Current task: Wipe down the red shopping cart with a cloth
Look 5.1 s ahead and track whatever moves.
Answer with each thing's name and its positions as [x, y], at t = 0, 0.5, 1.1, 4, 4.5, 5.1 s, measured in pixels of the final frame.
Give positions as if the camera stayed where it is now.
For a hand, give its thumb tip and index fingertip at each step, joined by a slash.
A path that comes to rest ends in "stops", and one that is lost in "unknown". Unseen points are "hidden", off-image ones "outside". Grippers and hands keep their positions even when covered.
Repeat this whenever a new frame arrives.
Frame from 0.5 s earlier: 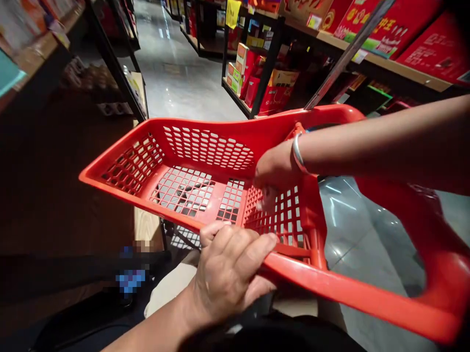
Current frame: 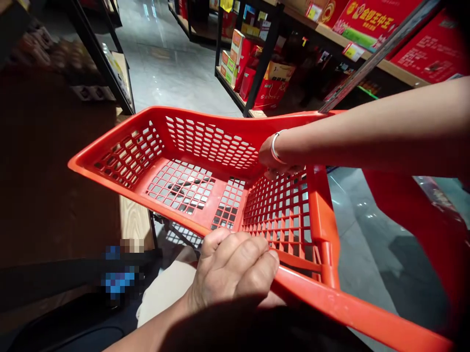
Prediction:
red shopping cart: [235, 196] [227, 201] [235, 208] [251, 175] [277, 180] [293, 176]
off-white cloth: hidden hidden [322, 315] [435, 169] [421, 176] [407, 151]
left hand: [285, 278]/[276, 261] [285, 282]/[279, 259] [275, 241]/[269, 201] [280, 162]/[269, 176] [285, 165]/[278, 177] [380, 191]/[357, 180]

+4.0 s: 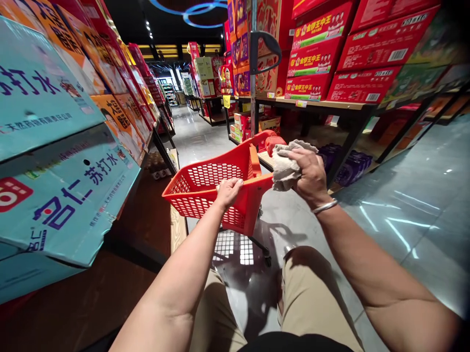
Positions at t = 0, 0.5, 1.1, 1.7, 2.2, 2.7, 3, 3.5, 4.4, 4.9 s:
red shopping cart: [228, 191] [232, 188] [241, 184] [241, 187] [249, 181] [250, 190] [249, 190] [241, 194] [232, 195] [237, 193]
off-white cloth: [288, 164] [283, 169] [293, 158] [293, 169] [295, 163] [291, 165] [289, 166] [266, 188] [287, 160] [257, 200]
left hand: [240, 180]/[240, 190] [243, 181]/[244, 189] [279, 181]/[278, 179] [285, 191]/[275, 185] [279, 187]/[269, 187] [257, 188]/[250, 192] [244, 190]/[247, 191] [228, 195]/[238, 198] [222, 202]/[236, 203] [233, 191]/[242, 194]
right hand: [287, 167]/[284, 154] [281, 175]/[279, 163] [297, 158]/[292, 150] [290, 173]/[289, 160] [300, 164]/[293, 154] unknown

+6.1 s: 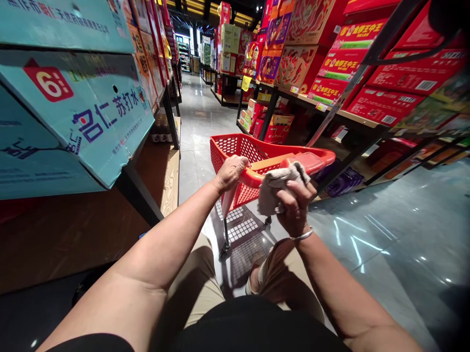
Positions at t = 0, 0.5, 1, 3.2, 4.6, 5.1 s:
red shopping cart: [250, 168] [250, 171] [247, 168] [229, 171] [228, 166] [223, 168]
off-white cloth: [278, 188] [304, 167] [310, 159] hidden [266, 185] [291, 175]
left hand: [247, 158]/[249, 171] [233, 159]/[232, 171] [214, 149]/[217, 163] [215, 152]/[216, 141] [251, 179]/[253, 160] [243, 178]/[247, 162]
right hand: [277, 197]/[276, 193] [299, 174]/[317, 153] [303, 165]/[311, 150] unknown

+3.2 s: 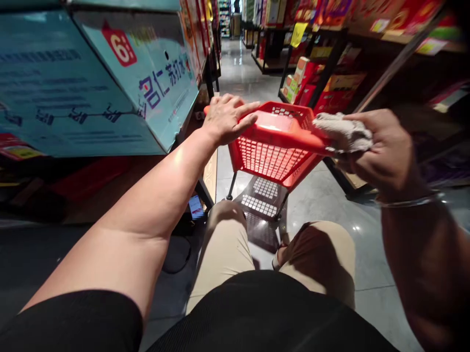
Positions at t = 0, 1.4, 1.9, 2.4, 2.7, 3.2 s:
red shopping cart: [270, 142] [271, 134] [264, 138] [262, 140] [262, 139] [256, 140]
off-white cloth: hidden [319, 158] [354, 148] [301, 179] [369, 100] outside
left hand: [257, 119]/[258, 107] [297, 150]/[303, 127] [287, 149]/[295, 130] [281, 148]/[291, 130] [286, 151]/[290, 131] [293, 147]/[297, 141]

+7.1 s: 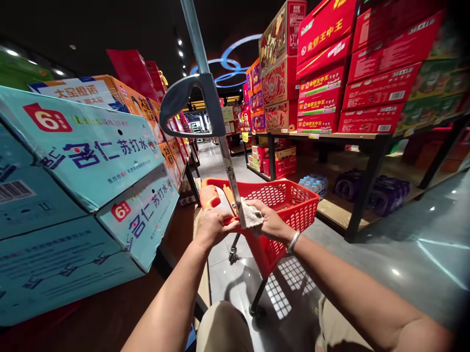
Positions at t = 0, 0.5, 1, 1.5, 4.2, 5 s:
off-white cloth: [251, 215] [253, 201] [225, 173] [268, 220] [253, 258] hidden
right hand: [246, 224]/[240, 209] [246, 210]/[244, 194] [225, 186]/[222, 172] [267, 222]/[261, 217] [259, 258]/[251, 248] unknown

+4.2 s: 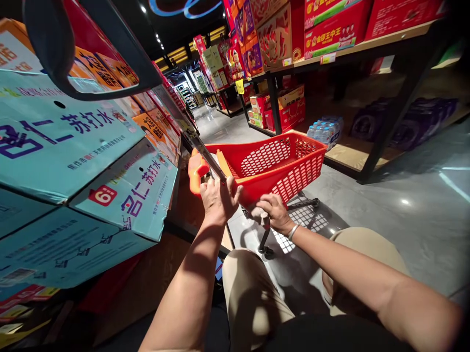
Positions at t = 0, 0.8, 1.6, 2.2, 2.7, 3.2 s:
off-white cloth: [258, 214] hidden [279, 173] [249, 183] [308, 159] [256, 206]
left hand: [240, 187]/[232, 183] [232, 192]/[227, 184] [230, 194]/[225, 178] [240, 186]/[237, 184] stops

